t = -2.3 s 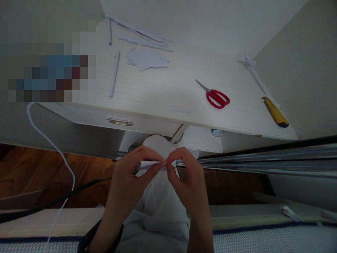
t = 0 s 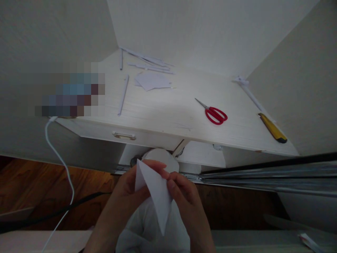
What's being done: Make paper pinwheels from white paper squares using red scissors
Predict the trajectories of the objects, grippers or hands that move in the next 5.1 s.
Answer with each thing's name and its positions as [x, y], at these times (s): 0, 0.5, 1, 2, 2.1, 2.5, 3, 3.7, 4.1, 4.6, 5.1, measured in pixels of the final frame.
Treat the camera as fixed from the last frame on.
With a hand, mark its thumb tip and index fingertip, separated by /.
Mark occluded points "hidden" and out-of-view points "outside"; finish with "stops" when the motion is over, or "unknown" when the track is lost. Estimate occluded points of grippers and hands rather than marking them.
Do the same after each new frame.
white paper square: [157, 191] [161, 179] [156, 175] [145, 167] [145, 165] [147, 149] [143, 149] [141, 151] [140, 155] [144, 157] [145, 156]
red-handled scissors: [211, 112] [211, 112] [211, 112] [213, 166] [202, 180] [185, 203] [179, 188] [181, 192] [168, 213] [160, 217] [160, 216]
left hand: [162, 180]/[161, 168] [160, 170]/[155, 168] unknown
right hand: [167, 179]/[162, 189] [178, 172]/[175, 177] [212, 138]/[208, 135] [209, 177]/[201, 162] [201, 193]/[191, 178] [192, 210]/[175, 202] [168, 198]/[170, 190] [186, 200]/[164, 198] [172, 243]/[150, 225] [162, 251]/[140, 228] [163, 243]/[143, 228]

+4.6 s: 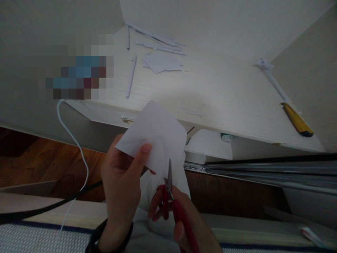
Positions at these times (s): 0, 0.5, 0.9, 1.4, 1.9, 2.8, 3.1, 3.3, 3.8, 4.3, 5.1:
white paper square: [155, 139] [155, 139] [157, 140] [158, 140] [158, 139] [161, 141] [169, 136] [169, 139] [171, 137] [171, 136] [169, 139]
red-handled scissors: [171, 198] [171, 197] [172, 198] [172, 197] [171, 197] [177, 194] [179, 192] stops
left hand: [148, 141]/[142, 135] [152, 141]/[146, 138] [153, 141]/[148, 138] [155, 142]/[150, 138] [156, 142]/[151, 140] [165, 153]/[159, 146] [171, 159]/[170, 166] [172, 161]/[170, 172] [173, 161]/[172, 171] [172, 162]/[171, 172] [172, 163]/[169, 173]
right hand: [175, 229]/[151, 206] [176, 222]/[153, 206] [175, 216]/[155, 208] [174, 212]/[156, 213] [174, 209]/[161, 218] [179, 205]/[168, 216] [181, 205]/[169, 212] [183, 203]/[167, 209] [184, 201]/[171, 209] [182, 200]/[171, 210] [183, 199]/[168, 213]

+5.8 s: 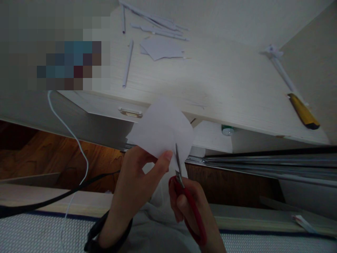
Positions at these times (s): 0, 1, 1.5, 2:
white paper square: [162, 132] [176, 139] stops
red-handled scissors: [181, 185] [188, 188] stops
left hand: [168, 151]/[167, 159] [172, 160]/[168, 170] stops
right hand: [179, 195]/[174, 207] [192, 200]/[168, 201] [193, 202]/[171, 207] [192, 202]/[172, 207]

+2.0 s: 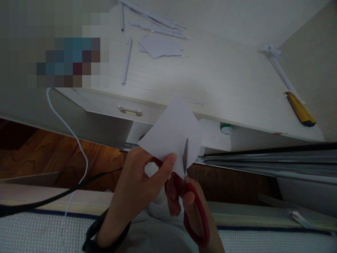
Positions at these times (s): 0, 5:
white paper square: [173, 134] [191, 147]
red-handled scissors: [185, 182] [237, 179]
left hand: [171, 156]/[166, 166] [176, 166]/[173, 158]
right hand: [190, 195]/[171, 201] [204, 164]/[209, 162]

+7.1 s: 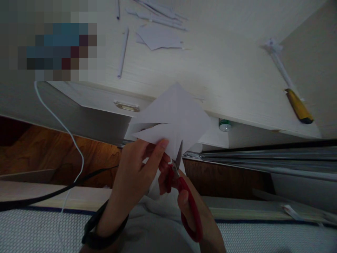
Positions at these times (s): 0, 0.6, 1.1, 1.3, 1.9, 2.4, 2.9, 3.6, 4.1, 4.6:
white paper square: [174, 121] [174, 122] [174, 123] [175, 124] [176, 125] [175, 125] [173, 122] [170, 124] [169, 126] [169, 127]
left hand: [165, 142]/[164, 159] [165, 144]/[166, 164] [164, 144]/[165, 165] [164, 146]/[165, 166] [165, 146]/[165, 166] [165, 145]/[164, 163] [164, 144]/[163, 161] [163, 145]/[162, 165] stops
right hand: [182, 193]/[157, 181] [179, 192]/[154, 176] [177, 192]/[156, 180] [180, 194]/[155, 176] [180, 195]/[156, 175] [180, 193]/[157, 179] [182, 192]/[161, 194] [178, 191]/[163, 203] [172, 186]/[162, 199] [172, 187]/[164, 199]

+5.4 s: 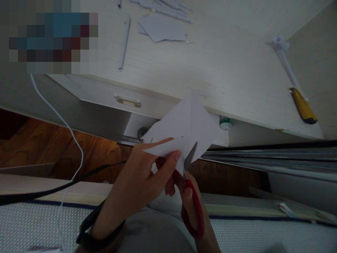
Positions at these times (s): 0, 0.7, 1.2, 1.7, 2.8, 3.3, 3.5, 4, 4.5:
white paper square: [185, 133] [184, 132] [179, 137] [188, 142] [171, 130] [159, 167] [161, 162] [187, 136] [190, 134]
red-handled scissors: [185, 179] [185, 177] [181, 180] [186, 179] [176, 182] [200, 159] [205, 161] [218, 168] [217, 174]
left hand: [177, 153]/[169, 176] [173, 154]/[168, 172] [171, 149]/[167, 167] [173, 154]/[173, 163] [164, 142]/[161, 159] [151, 160]/[158, 149] [155, 153]/[160, 147] [176, 160]/[175, 151] [180, 155]/[176, 166]
right hand: [186, 186]/[169, 187] [188, 187]/[171, 196] [180, 192]/[169, 197] [185, 190]/[160, 181] [174, 193]/[161, 197] [202, 165]/[177, 163] [184, 169]/[178, 162] [192, 155]/[194, 152] [193, 156]/[195, 155]

